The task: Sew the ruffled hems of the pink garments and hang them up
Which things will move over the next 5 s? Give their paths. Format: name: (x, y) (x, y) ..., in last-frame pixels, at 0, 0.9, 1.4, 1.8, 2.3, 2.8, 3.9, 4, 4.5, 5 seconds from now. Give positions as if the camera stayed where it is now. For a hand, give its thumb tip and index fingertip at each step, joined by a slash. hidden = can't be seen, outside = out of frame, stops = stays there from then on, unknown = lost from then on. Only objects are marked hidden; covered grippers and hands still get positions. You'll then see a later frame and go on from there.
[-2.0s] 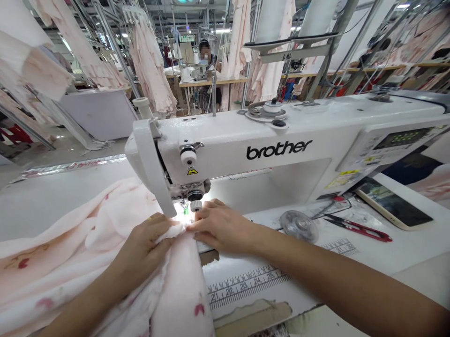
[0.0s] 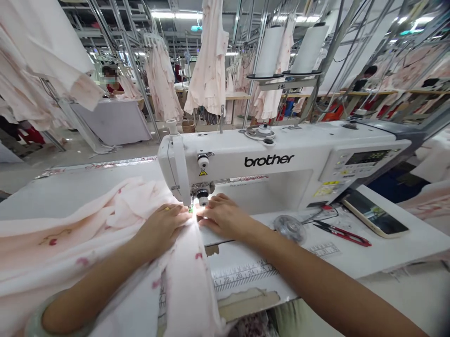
pink printed ruffled garment: (105, 239) (75, 259) (59, 274) (66, 289) (70, 294) (72, 288) (104, 243) (103, 239) (106, 236) (109, 236)
left hand: (182, 221)/(194, 219) (148, 237)/(167, 221) outside/(100, 294) outside/(181, 334) unknown
right hand: (202, 220)/(200, 220) outside outside outside outside outside/(192, 326) (206, 313)/(196, 320) (206, 312)/(198, 318) (197, 291)/(209, 286) (199, 285)/(210, 286)

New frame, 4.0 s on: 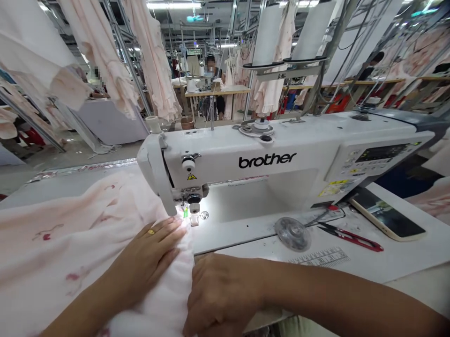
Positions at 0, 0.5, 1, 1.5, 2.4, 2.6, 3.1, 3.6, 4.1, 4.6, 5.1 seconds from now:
pink printed ruffled garment: (84, 253) (88, 249) (91, 248) (84, 244) (90, 243) (86, 241) (87, 251) (90, 250) (97, 244) (98, 243) (89, 246)
left hand: (175, 248)/(189, 229) (167, 233)/(164, 227) (154, 236)/(162, 228) (160, 216)/(178, 214) (160, 227)/(178, 217) (162, 213)/(175, 214) (168, 250)/(169, 254) (175, 223)/(168, 238) (185, 237)/(179, 236) (168, 249)/(190, 244) (163, 255)/(190, 245)
right hand: (200, 331)/outside (188, 308)/(203, 301) (192, 299)/(204, 300) (188, 264)/(195, 268) (188, 248)/(192, 252) (186, 238)/(193, 242) (195, 233)/(191, 227) (193, 237)/(198, 241) (200, 242)/(199, 247) (200, 243)/(202, 248) (194, 244)/(189, 239)

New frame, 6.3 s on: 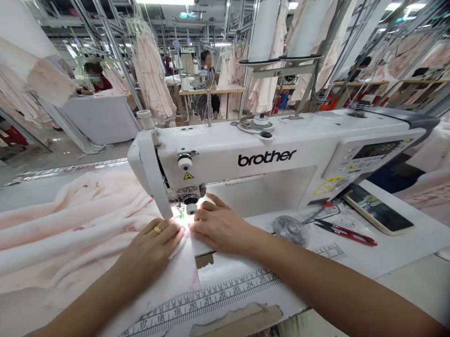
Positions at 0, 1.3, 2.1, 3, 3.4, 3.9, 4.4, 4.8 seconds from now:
pink printed ruffled garment: (88, 245) (70, 252) (58, 247) (66, 244) (67, 246) (67, 246) (65, 245) (63, 245)
left hand: (171, 239)/(186, 235) (167, 265)/(181, 262) (170, 238)/(182, 229) (174, 240)/(184, 241) (177, 241)/(180, 248) (182, 245)/(188, 244) (176, 247)/(188, 240) (175, 241)/(185, 239)
right hand: (193, 234)/(194, 233) (194, 295)/(200, 285) (191, 272)/(192, 265) (195, 270)/(185, 266) (194, 264)/(186, 264) (196, 260)/(197, 259) (192, 245)/(188, 242) (192, 243)/(185, 241)

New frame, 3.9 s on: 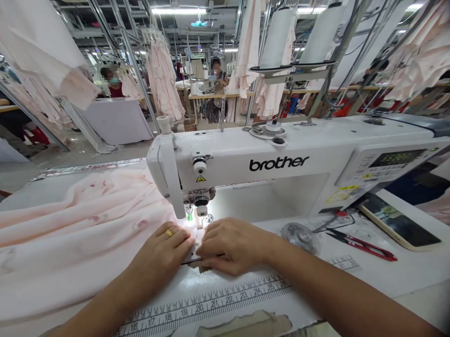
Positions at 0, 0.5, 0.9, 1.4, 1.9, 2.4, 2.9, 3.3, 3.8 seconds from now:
pink printed ruffled garment: (88, 239) (85, 238) (84, 238) (85, 238) (99, 230) (91, 236) (92, 233) (90, 233) (88, 230)
left hand: (191, 246)/(196, 245) (184, 247)/(196, 241) (184, 242)/(193, 240) (184, 244)/(195, 237) (183, 245)/(198, 239) (179, 244)/(196, 237) (174, 237)/(194, 228) (178, 235)/(194, 227) (167, 237)/(189, 219)
right hand: (204, 261)/(205, 260) (201, 246)/(196, 244) (200, 244)/(194, 242) (203, 239)/(202, 243) (205, 242)/(200, 246) (203, 238)/(196, 238) (202, 237)/(191, 229) (199, 236)/(192, 230) (199, 238)/(200, 225)

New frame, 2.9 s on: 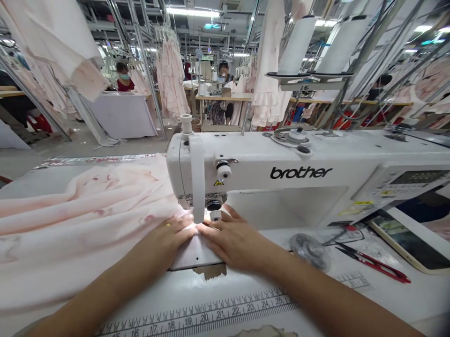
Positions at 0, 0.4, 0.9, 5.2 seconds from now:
left hand: (180, 239)/(200, 231) (184, 238)/(200, 231) (172, 239)/(195, 222) unknown
right hand: (209, 242)/(197, 232) (206, 241)/(198, 234) (205, 243)/(206, 229) unknown

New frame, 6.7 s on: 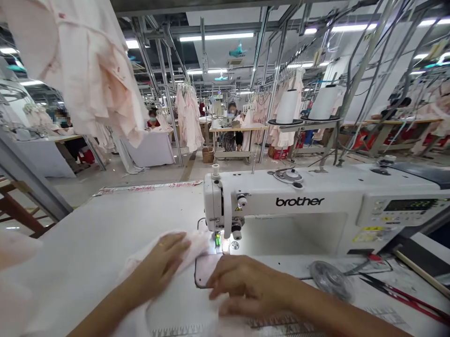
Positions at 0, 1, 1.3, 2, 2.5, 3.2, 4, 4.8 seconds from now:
pink printed ruffled garment: (144, 281) (158, 286) (164, 269) (168, 262) (174, 250) (172, 248) stops
left hand: (177, 256)/(188, 241) (196, 288)/(207, 262) (201, 272)/(212, 253) (208, 263)/(222, 263) (207, 253)/(219, 248) (207, 254)/(220, 246) (205, 256)/(221, 252) (212, 255)/(220, 250)
right hand: (222, 321)/(211, 305) (221, 305)/(228, 309) (222, 301)/(218, 302) (227, 292)/(227, 278) (227, 273)/(226, 261) (225, 272)/(225, 255) (231, 269)/(225, 248) (226, 264)/(223, 250)

